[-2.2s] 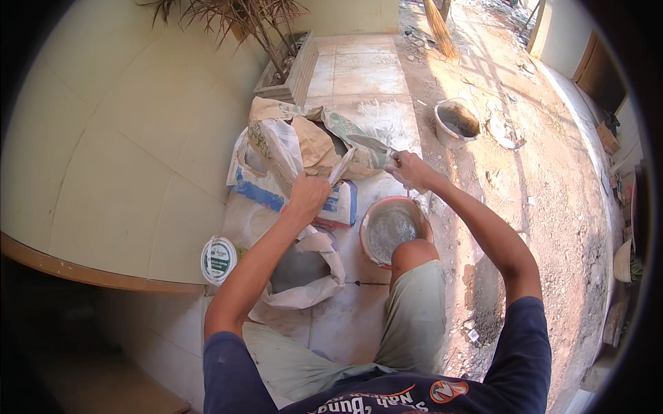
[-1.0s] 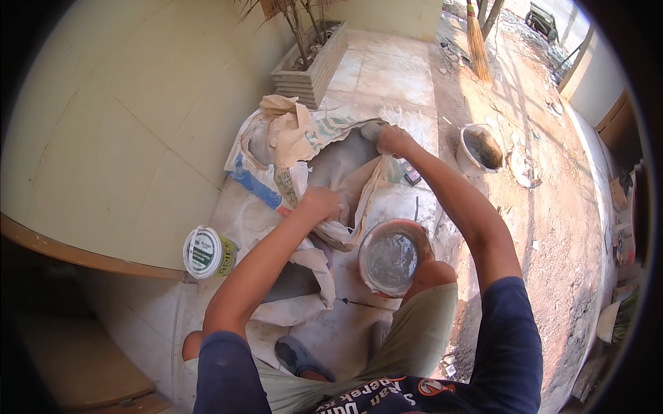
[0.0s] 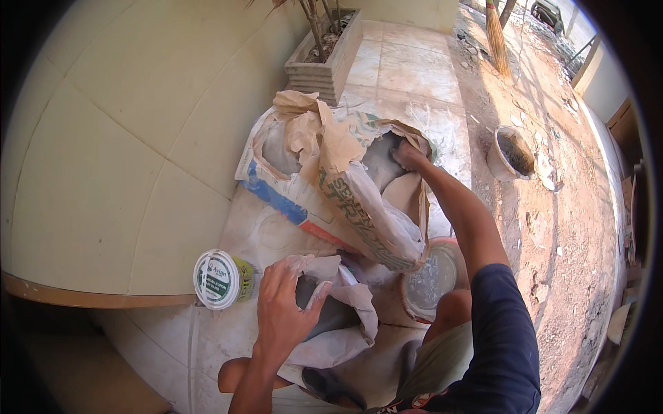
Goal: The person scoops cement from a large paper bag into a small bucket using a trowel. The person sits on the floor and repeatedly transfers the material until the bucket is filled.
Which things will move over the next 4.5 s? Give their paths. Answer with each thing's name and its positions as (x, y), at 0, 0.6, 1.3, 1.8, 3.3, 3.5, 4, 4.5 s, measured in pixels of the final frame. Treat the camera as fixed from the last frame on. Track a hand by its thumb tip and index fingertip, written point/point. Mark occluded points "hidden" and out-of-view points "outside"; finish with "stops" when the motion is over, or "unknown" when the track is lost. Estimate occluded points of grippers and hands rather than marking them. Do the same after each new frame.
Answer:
metal trowel with wooden handle: (394, 153) (385, 151) (404, 177) (464, 245) (440, 284) (443, 280) (445, 284) (437, 291)
left hand: (326, 286)/(310, 258) (313, 262)/(299, 243) (285, 247)/(273, 234) (275, 246)/(263, 230) stops
right hand: (388, 150)/(399, 160) (395, 153)/(407, 164) (432, 185)/(445, 200) (496, 263)/(493, 261) (473, 294)/(472, 284) (470, 297)/(469, 290) (472, 298)/(470, 295) (462, 297)/(461, 301)

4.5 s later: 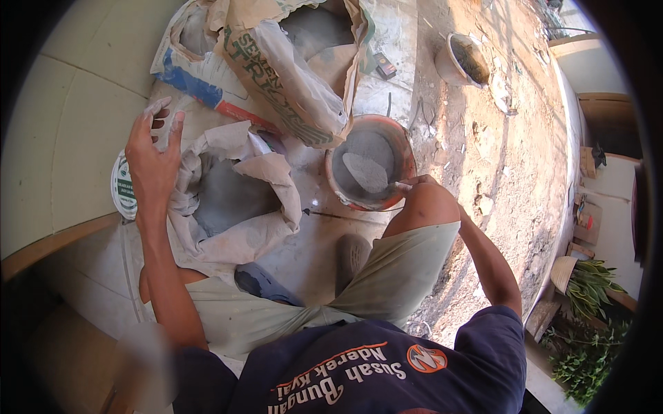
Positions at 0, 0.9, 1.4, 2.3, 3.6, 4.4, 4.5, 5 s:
metal trowel with wooden handle: (370, 175) (373, 175) (390, 156) (266, 180) hidden (235, 200) (234, 199) (245, 207)
left hand: (177, 114)/(167, 100) (176, 122)/(163, 108) (213, 79)/(190, 67) (209, 179)/(197, 169) (213, 175)/(206, 151) (199, 182)/(187, 165) (201, 178)/(187, 167) (176, 112)/(172, 126)
right hand: (399, 185)/(398, 190) (408, 169)/(409, 172) (439, 157)/(431, 145) (269, 189)/(275, 188) (268, 189)/(271, 179) (246, 212)/(266, 200) (250, 215)/(271, 204) (273, 233)/(294, 226)

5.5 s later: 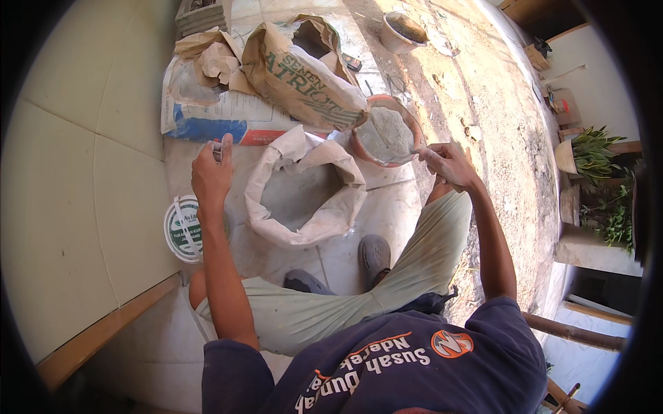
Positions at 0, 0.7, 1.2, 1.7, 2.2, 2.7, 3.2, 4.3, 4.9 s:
metal trowel with wooden handle: (392, 135) (388, 139) (395, 135) (399, 135) (405, 129) (316, 172) (315, 175) (306, 185) (308, 191)
left hand: (230, 138)/(224, 156) (237, 135)/(230, 152) (239, 136)/(232, 153) (237, 136)/(230, 153) (256, 151)/(241, 174) (275, 174)/(254, 174) (276, 173)/(259, 174) (277, 172)/(261, 169) (278, 171)/(262, 166)
right hand: (419, 151)/(422, 167) (400, 152)/(403, 165) (403, 145)/(407, 158) (417, 145)/(418, 123) (429, 146)/(435, 146) (331, 184)/(332, 177) (324, 184)/(327, 182) (311, 186)/(317, 185) (311, 199)/(317, 189)

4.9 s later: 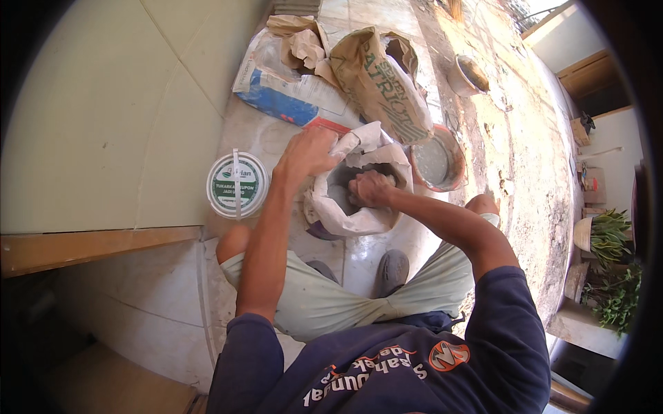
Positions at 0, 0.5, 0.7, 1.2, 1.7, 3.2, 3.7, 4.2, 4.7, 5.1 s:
metal trowel with wooden handle: (352, 190) (350, 187) (364, 181) (373, 189) (425, 175) (440, 155) (440, 165) (435, 166) (449, 161) (451, 158)
left hand: (341, 157)/(327, 149) (339, 129)/(315, 132) (337, 125)/(315, 130) (338, 121)/(318, 126) (333, 120)/(313, 128) (339, 121)/(318, 129) (334, 120)/(314, 129) stops
right hand: (353, 198)/(360, 191) (372, 195)/(384, 190) (389, 192)/(401, 192) (402, 201)/(412, 197) (453, 191)/(459, 194) (443, 172)/(455, 160) (442, 179)/(445, 184) (443, 181)/(447, 185) (463, 169)/(469, 173) (468, 166)/(474, 171)

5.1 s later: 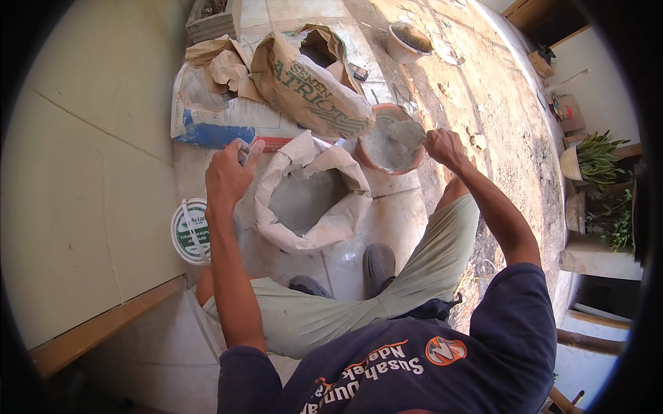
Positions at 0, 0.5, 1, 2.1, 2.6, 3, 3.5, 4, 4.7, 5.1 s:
metal trowel with wooden handle: (407, 135) (371, 164) (308, 188) (304, 203) (324, 199) (384, 139) (395, 141) (389, 141) (382, 147) (387, 141)
left hand: (261, 144)/(245, 160) (267, 173)/(244, 203) (272, 190)/(255, 192) (268, 162)/(251, 174) (266, 155)/(251, 166) (269, 154)/(252, 162) (266, 152)/(250, 162) (268, 153)/(253, 159) stops
right hand: (427, 138)/(435, 141) (407, 173)/(415, 168) (313, 203)/(315, 200) (328, 202)/(340, 193) (364, 201)/(370, 194) (416, 152)/(422, 158) (407, 154)/(413, 164) (402, 150)/(406, 160) (396, 154)/(398, 167) (401, 149)/(399, 159)

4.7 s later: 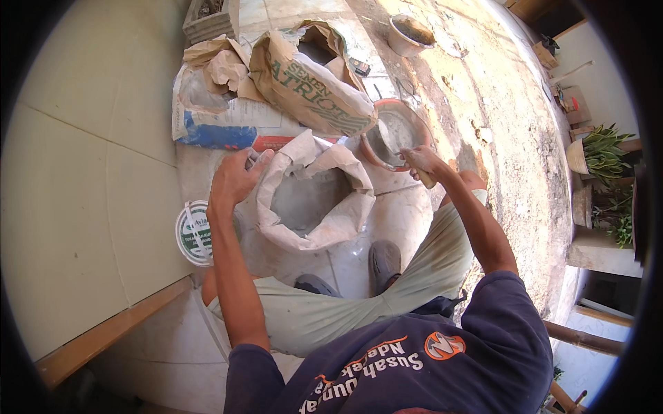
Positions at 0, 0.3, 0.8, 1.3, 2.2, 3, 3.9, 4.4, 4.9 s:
metal trowel with wooden handle: (386, 143) (391, 138) (390, 80) (308, 50) hidden (306, 51) (351, 73) (401, 135) (402, 136)
left hand: (271, 155)/(256, 163) (273, 154)/(258, 162) (273, 150)/(254, 162) (253, 152)/(232, 168) (236, 236)/(223, 245) (268, 210)/(249, 212) (272, 218)/(246, 221) (304, 222)/(265, 228) (316, 223)/(269, 226)
right hand: (401, 151)/(403, 163) (405, 145)/(404, 156) (412, 102)/(411, 104) (317, 57)/(321, 60) (304, 63)/(308, 59) (308, 53)/(320, 58) (382, 78)/(383, 86) (430, 147)/(428, 147) (425, 153)/(424, 154)

